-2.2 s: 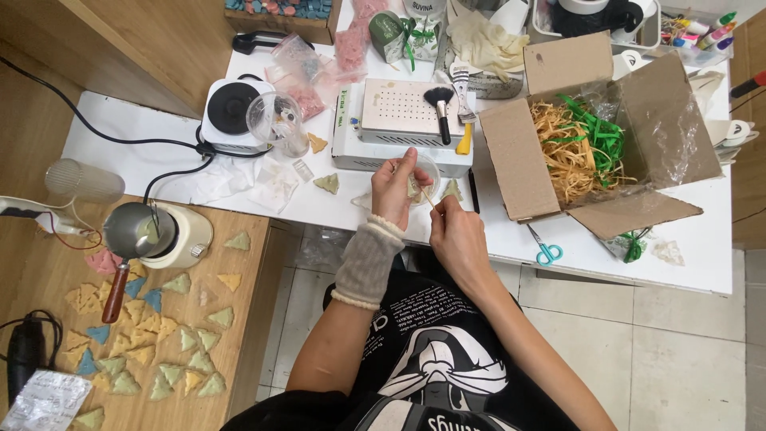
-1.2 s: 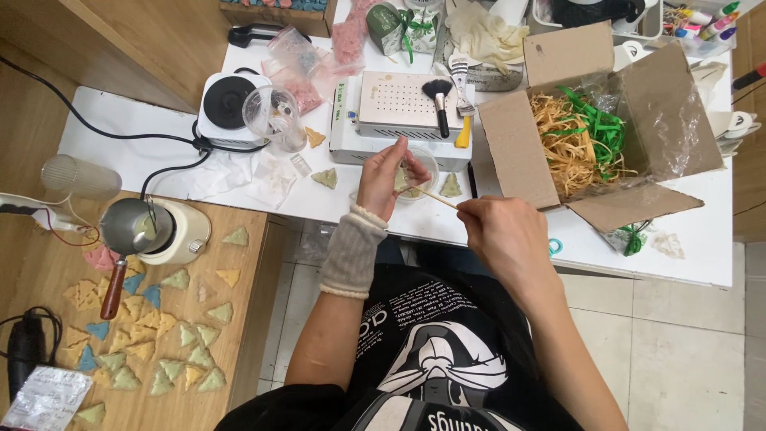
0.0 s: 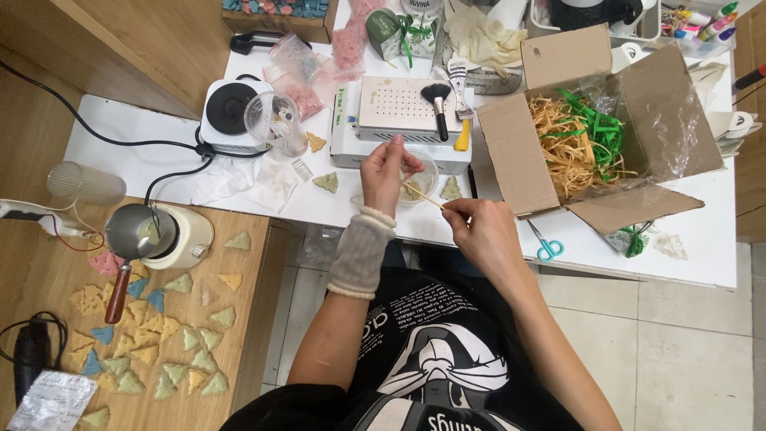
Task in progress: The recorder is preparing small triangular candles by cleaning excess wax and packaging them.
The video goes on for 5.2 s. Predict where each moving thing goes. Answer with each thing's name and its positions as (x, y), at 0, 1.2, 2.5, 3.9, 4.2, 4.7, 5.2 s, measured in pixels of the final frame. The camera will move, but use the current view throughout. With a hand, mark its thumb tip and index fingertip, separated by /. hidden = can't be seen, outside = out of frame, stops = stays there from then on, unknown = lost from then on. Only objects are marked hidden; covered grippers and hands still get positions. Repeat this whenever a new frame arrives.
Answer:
thin wooden skewer: (433, 201) (434, 190) (455, 180) (440, 190) (440, 190) (434, 186) (431, 186)
small clear triangular mold: (403, 175) hidden (409, 158) (412, 171) stops
left hand: (394, 137)/(409, 158) (416, 136)/(421, 158) (421, 174)/(418, 137) (419, 181)/(425, 163) (421, 182)/(426, 166) (425, 185)/(426, 165) (424, 185)/(429, 170)
right hand: (446, 212)/(447, 208) (447, 200)/(440, 193) (476, 191)/(472, 186) (450, 198)/(443, 189) (447, 197)/(441, 189) (442, 193)/(441, 191) (439, 192)/(442, 198)

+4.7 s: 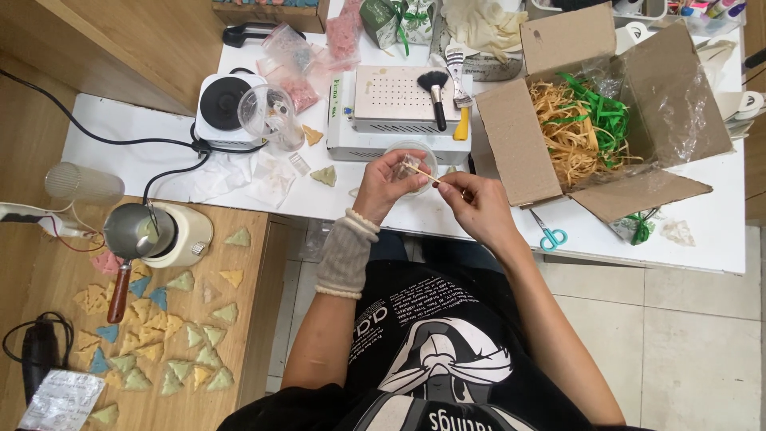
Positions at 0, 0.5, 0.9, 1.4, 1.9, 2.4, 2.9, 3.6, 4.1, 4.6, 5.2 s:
small clear triangular mold: (409, 165) (410, 170) (407, 173) (410, 183) (410, 174) (401, 171) (410, 179) stops
left hand: (423, 179)/(424, 157) (423, 178)/(427, 163) (421, 176)/(425, 158) (408, 156)/(426, 147) (421, 175)/(427, 161) (392, 146)/(420, 145) (411, 156)/(424, 155) stops
right hand: (441, 186)/(440, 184) (438, 185)/(442, 191) (435, 183)/(436, 184) (435, 181)/(435, 190) (435, 179)/(437, 187) (453, 182)/(456, 185) (444, 182)/(450, 183) (447, 183)/(452, 184) (450, 180)/(455, 181) (450, 182)/(455, 181) (449, 180)/(459, 187)

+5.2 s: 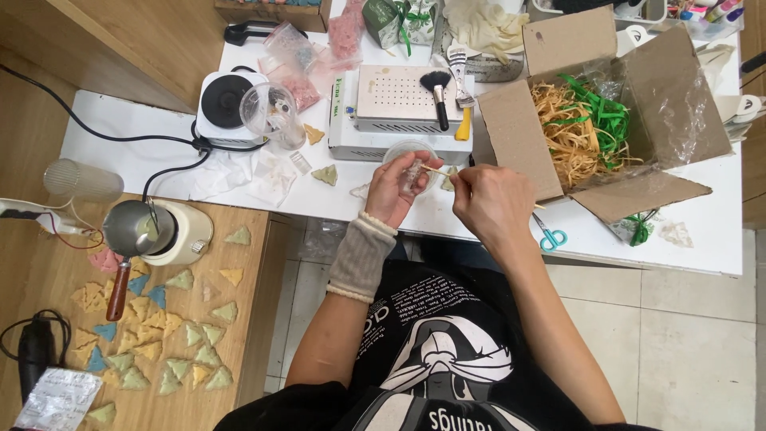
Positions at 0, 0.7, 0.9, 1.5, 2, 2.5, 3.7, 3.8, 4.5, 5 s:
left hand: (409, 156)/(426, 157) (395, 152)/(422, 144) (399, 154)/(425, 144) (403, 148)/(429, 153) (417, 174)/(410, 140) (415, 183)/(399, 135) (415, 187)/(409, 146) (413, 184)/(409, 150) (417, 177)/(411, 153) (418, 180)/(411, 156)
right hand: (452, 180)/(462, 187) (454, 181)/(461, 181) (451, 183)/(456, 182) (448, 183)/(453, 182) (467, 186)/(466, 182) (453, 185)/(453, 182) (456, 183)/(454, 180) (456, 184)/(457, 182) (450, 192)/(444, 187) (464, 183)/(461, 179)

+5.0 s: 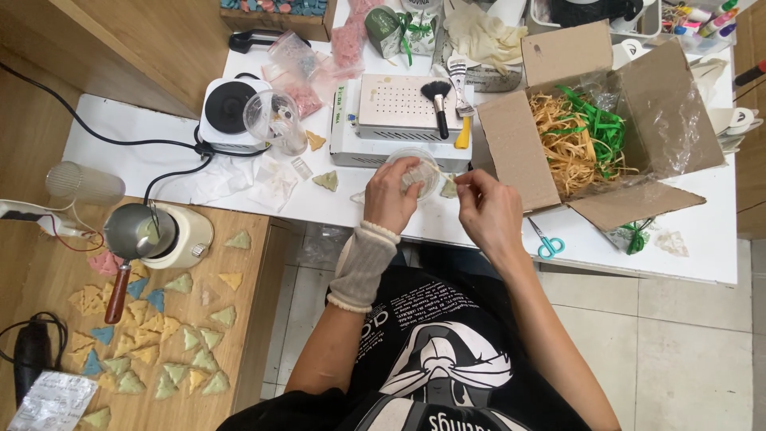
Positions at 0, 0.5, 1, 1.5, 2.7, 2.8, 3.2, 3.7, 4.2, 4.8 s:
thin wooden skewer: (446, 175) (443, 167) (429, 177) (429, 178) (433, 178) (435, 175) (431, 183) (441, 189) (435, 175) (448, 168)
small clear triangular mold: (418, 178) (409, 171) (403, 175) (406, 176) (408, 167) (400, 163) (418, 181) (397, 173) (396, 177) (392, 160)
left hand: (418, 184)/(412, 161) (407, 162)/(416, 157) (398, 156)/(412, 173) (403, 156)/(417, 174) (405, 155)/(414, 168) (400, 151)/(410, 163) (413, 160)/(428, 170) (382, 152)/(405, 163) (384, 157)/(405, 164) (378, 143)/(403, 156)
right hand: (463, 187)/(461, 183) (458, 181)/(447, 171) (456, 194)/(439, 180) (455, 194)/(438, 180) (456, 185)/(446, 181) (457, 184)/(447, 180) (438, 183)/(438, 184) (454, 196)/(452, 191) (449, 186)/(445, 183) (464, 181)/(459, 175)

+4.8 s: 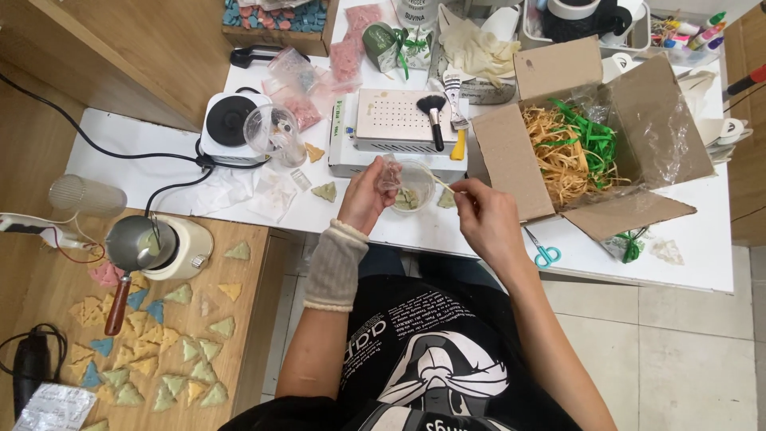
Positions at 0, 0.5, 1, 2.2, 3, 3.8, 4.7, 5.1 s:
thin wooden skewer: (444, 184) (468, 141) hidden (418, 115) stops
small clear triangular mold: (389, 175) (393, 184) (382, 196) (403, 192) (406, 186) (404, 178) (395, 173) (393, 151)
black makeup brush: (434, 119) (434, 119) (446, 107) (442, 179) (441, 177) (434, 176) (456, 172) (452, 181)
left hand: (375, 159)/(401, 171) (381, 168)/(393, 168) (354, 180)/(376, 183) (415, 208)/(400, 168) (421, 199)/(402, 150) (395, 166)/(410, 163) (386, 157)/(398, 154) (390, 128)/(400, 132)
right hand: (459, 196)/(455, 190) (475, 169)/(474, 164) (407, 113)/(409, 99) (446, 172)/(446, 174) (444, 169)/(447, 168) (437, 184)/(433, 177) (466, 169)/(473, 168) (465, 175)/(471, 180)

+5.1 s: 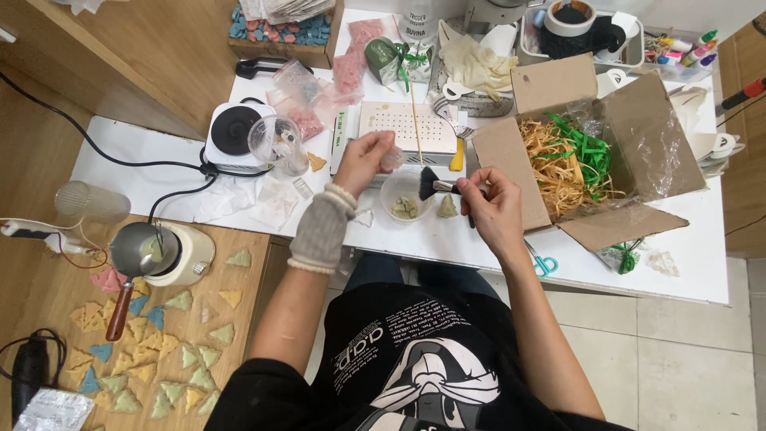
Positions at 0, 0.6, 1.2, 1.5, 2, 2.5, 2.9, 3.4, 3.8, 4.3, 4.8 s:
small clear triangular mold: (391, 158) (399, 171) (398, 134) stops
black makeup brush: (449, 187) (424, 184) (457, 189) (452, 194) (407, 190) (402, 181) (420, 186) (431, 183) (515, 219) (593, 264) (585, 253)
left hand: (388, 135)/(398, 139) (415, 181)/(405, 170) (398, 120)/(395, 108) (403, 121)/(393, 95) (363, 174)/(402, 184) (369, 169)/(408, 179) (366, 166)/(402, 173) (386, 167)/(398, 178) (403, 177)/(409, 163) (430, 191)/(441, 197) (416, 199)/(426, 200)
right hand: (461, 181)/(467, 187) (423, 183)/(431, 184) (464, 182)/(468, 183) (462, 189)/(463, 191) (411, 181)/(416, 179) (409, 174)/(411, 172) (426, 180)/(427, 177) (439, 179)/(440, 180) (527, 219)/(529, 205) (596, 273)/(602, 274) (610, 229)/(675, 236)

